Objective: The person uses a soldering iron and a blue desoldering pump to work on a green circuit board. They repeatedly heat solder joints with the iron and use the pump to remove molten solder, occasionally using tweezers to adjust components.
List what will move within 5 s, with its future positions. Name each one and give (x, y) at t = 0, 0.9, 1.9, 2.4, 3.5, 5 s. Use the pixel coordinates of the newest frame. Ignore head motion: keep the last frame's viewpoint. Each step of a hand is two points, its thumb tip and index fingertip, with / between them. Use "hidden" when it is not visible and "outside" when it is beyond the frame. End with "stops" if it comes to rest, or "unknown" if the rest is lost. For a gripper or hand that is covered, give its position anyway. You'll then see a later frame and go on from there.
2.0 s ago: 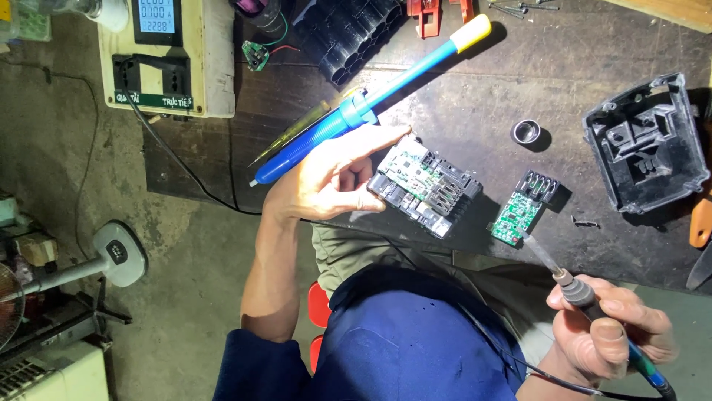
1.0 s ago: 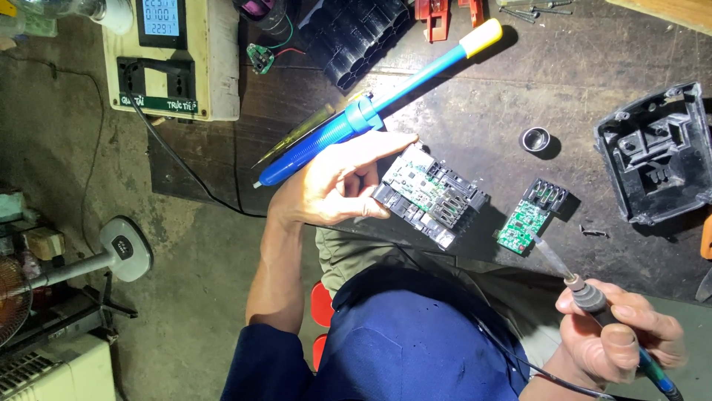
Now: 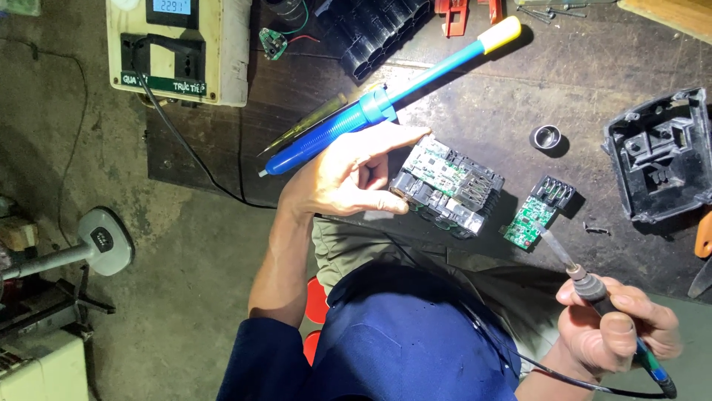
soldering iron: (595, 294) (583, 315) (587, 322) (599, 330) (617, 344) (653, 362)
black battery pack with circuit board: (446, 186) (443, 189) (438, 196) (437, 196) (433, 200) (425, 183)
left hand: (406, 210)/(425, 137) (401, 213)/(422, 139) (402, 210)/(422, 142) (399, 215)/(421, 145) (396, 227)/(408, 159) (537, 251)/(517, 233)
right hand: (611, 320)/(611, 302) (598, 335)/(604, 323) (603, 344)/(604, 329) (616, 352)/(616, 338) outside/(629, 364) outside/(654, 380)

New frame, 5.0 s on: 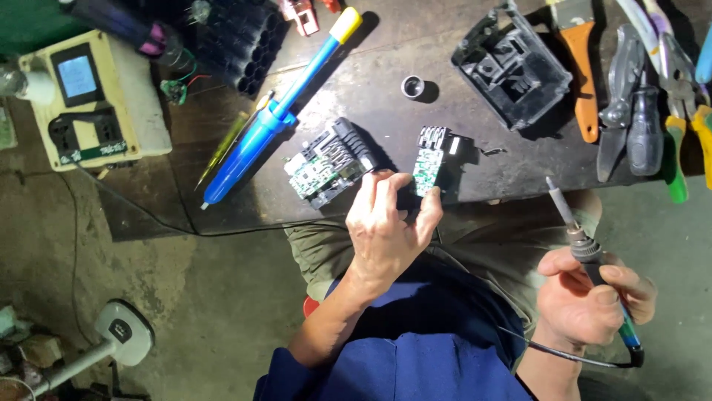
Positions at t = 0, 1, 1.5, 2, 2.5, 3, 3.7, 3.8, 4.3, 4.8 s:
soldering iron: (590, 258) (559, 254) (551, 254) (550, 264) (552, 262) (550, 256) (520, 252) (518, 252) (506, 252) (504, 248)
black battery pack with circuit board: (332, 164) (332, 164) (332, 164) (332, 164) (332, 164) (332, 164) (340, 169) (342, 169) (348, 176) (342, 176)
left hand: (431, 188)/(407, 179) (406, 196)/(385, 183) (409, 195)/(384, 181) (411, 198)/(389, 183) (410, 199)/(389, 182) (411, 219)/(384, 192) (316, 217)/(275, 171) (321, 216)/(277, 179) (337, 225)/(287, 201) (324, 222)/(290, 216)
right hand: (608, 289)/(599, 275) (570, 288)/(576, 267) (560, 287)/(569, 271) (558, 294)/(563, 278) (562, 295)/(568, 279) (566, 294)/(569, 272) (531, 291)/(542, 269) (528, 290)/(540, 268) (517, 292)/(527, 271) (518, 288)/(526, 267)

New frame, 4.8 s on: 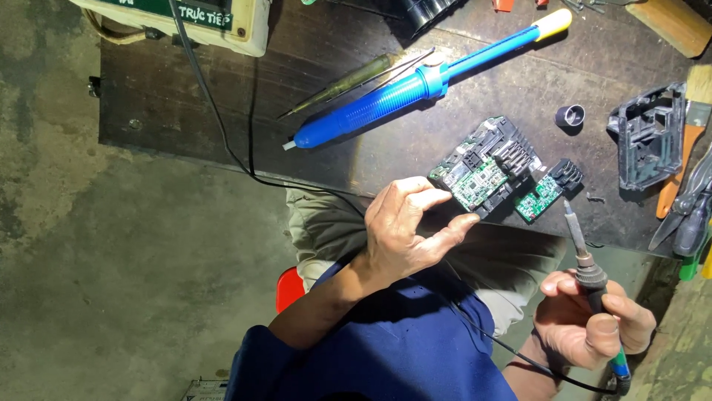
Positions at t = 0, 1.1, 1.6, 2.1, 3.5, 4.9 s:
left hand: (476, 214)/(445, 196) (477, 211)/(450, 190) (479, 216)/(444, 191) (476, 213)/(447, 192) (221, 214)/(213, 194) (212, 155)/(180, 91)
right hand: (603, 320)/(611, 304) (599, 321)/(604, 306) (596, 321)/(604, 309) (593, 319)/(602, 309) outside unknown

